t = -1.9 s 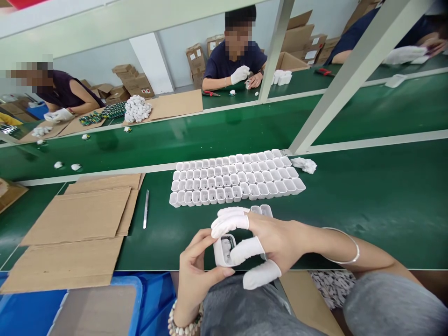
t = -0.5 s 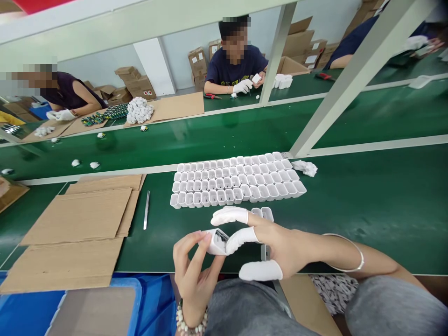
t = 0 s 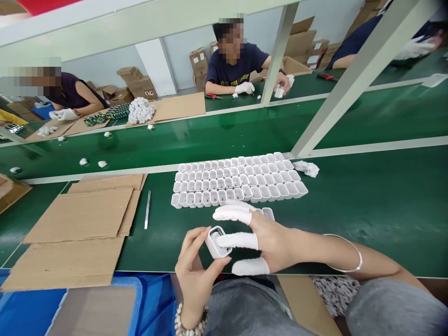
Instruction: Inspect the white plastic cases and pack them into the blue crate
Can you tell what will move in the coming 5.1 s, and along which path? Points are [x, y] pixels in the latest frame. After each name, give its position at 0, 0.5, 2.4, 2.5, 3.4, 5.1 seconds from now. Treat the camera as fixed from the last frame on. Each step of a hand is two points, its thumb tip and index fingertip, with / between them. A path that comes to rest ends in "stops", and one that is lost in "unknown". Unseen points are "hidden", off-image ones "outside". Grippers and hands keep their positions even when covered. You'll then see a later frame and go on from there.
white plastic case: [218, 242] [225, 228] [262, 141] stops
white plastic case: [269, 254] [269, 254] [269, 254] [269, 254] [270, 256] [185, 237]
left hand: [223, 252]/[209, 231] [230, 238]/[212, 229] unknown
right hand: [236, 270]/[219, 248] [237, 247]/[221, 223] unknown

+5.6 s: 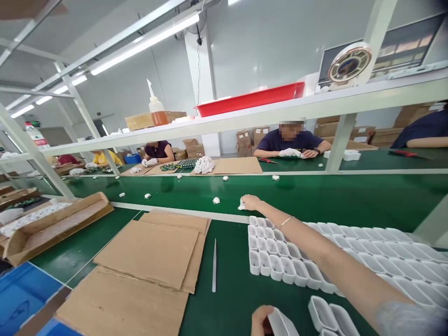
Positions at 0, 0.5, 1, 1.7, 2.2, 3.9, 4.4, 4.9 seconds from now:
white plastic case: [298, 328] [315, 325] [339, 320] [357, 320] [380, 332] [362, 224] [400, 228] outside
white padded circuit board: [242, 206] [263, 207] [367, 287] [376, 313] [389, 325] hidden hidden hidden
white padded circuit board: [216, 200] [216, 200] [216, 200] [216, 200] [216, 200] [216, 200] [216, 200] [294, 210]
right hand: [240, 209]/[241, 205] [259, 206]/[259, 204] [360, 303]/[330, 269] outside/[341, 298] outside/[348, 306] [329, 227]/[321, 215] [305, 207]/[304, 201] [299, 210]/[294, 204]

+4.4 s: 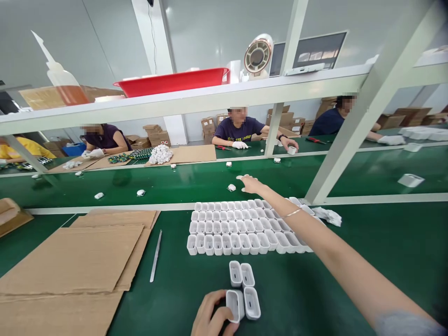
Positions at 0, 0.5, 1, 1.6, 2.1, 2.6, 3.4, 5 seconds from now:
white plastic case: [267, 200] [287, 200] stops
white plastic case: [224, 303] [209, 303] [215, 297] [224, 318] [229, 319] [226, 316] [224, 319] hidden
white padded circuit board: [232, 188] [227, 194] [250, 278] [246, 308] [247, 313] [240, 309] [227, 311] hidden
right hand: [240, 188]/[241, 183] [225, 193]/[224, 188] [259, 298]/[237, 270] [259, 329]/[232, 296] [262, 326]/[234, 299] [254, 318]/[237, 290] outside [249, 195]/[252, 196]

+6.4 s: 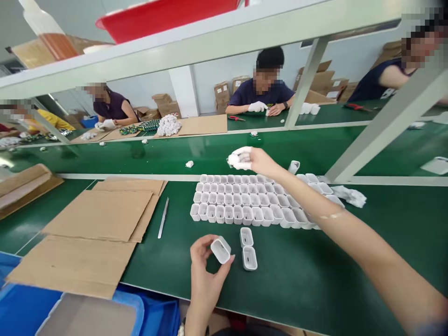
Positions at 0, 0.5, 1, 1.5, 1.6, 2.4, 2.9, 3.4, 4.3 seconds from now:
white plastic case: [221, 249] [216, 254] [220, 254] [219, 257] [220, 255] [211, 246] [217, 248] [222, 256] [230, 262]
white padded circuit board: [235, 161] [240, 240] [235, 253] [233, 256] [233, 254] [219, 244] [221, 247] [225, 256] [229, 266]
left hand: [227, 255]/[212, 242] [222, 242]/[218, 231] [219, 244]/[217, 226] [221, 244]/[216, 227] [221, 244]/[216, 226] [213, 243]/[207, 222] [220, 243]/[215, 225] [227, 246]/[222, 231] [240, 256]/[235, 241]
right hand: [232, 168]/[231, 157] [248, 246]/[234, 223] [244, 264]/[231, 237] [243, 262]/[227, 240] [244, 261]/[227, 241] [246, 273]/[227, 237] [245, 281]/[225, 256] [242, 289]/[234, 278] [239, 283]/[224, 267]

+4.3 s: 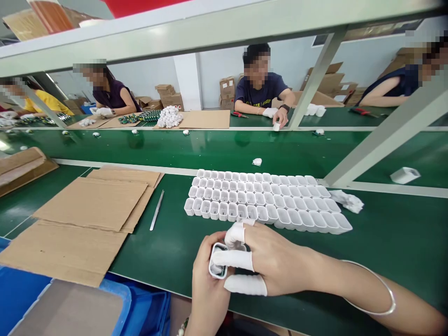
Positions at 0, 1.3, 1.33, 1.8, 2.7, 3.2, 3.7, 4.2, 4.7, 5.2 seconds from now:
white plastic case: [218, 260] [267, 156] stops
white plastic case: [241, 260] [241, 260] [243, 258] [241, 260] [236, 265] [237, 270] [237, 267] [238, 267] [239, 270] [240, 274]
white padded circuit board: [257, 161] hidden hidden [296, 163] [281, 279] [270, 275] [260, 265] [262, 265] [264, 270] [268, 275]
left hand: [231, 253]/[227, 238] [243, 265]/[241, 254] [242, 264]/[240, 255] [241, 266]/[236, 269] [226, 267]/[217, 246] [225, 275]/[224, 257] [226, 273]/[228, 256] [228, 274]/[227, 259] [228, 278]/[226, 261] [230, 279]/[228, 270]
right hand: [227, 281]/[213, 264] [253, 156]/[252, 152] [255, 155]/[255, 151] [291, 163]/[295, 161] [271, 275]/[252, 244] [268, 281]/[251, 262] [264, 272]/[257, 259] [265, 270]/[250, 254] [264, 275]/[249, 258] [269, 278]/[253, 260]

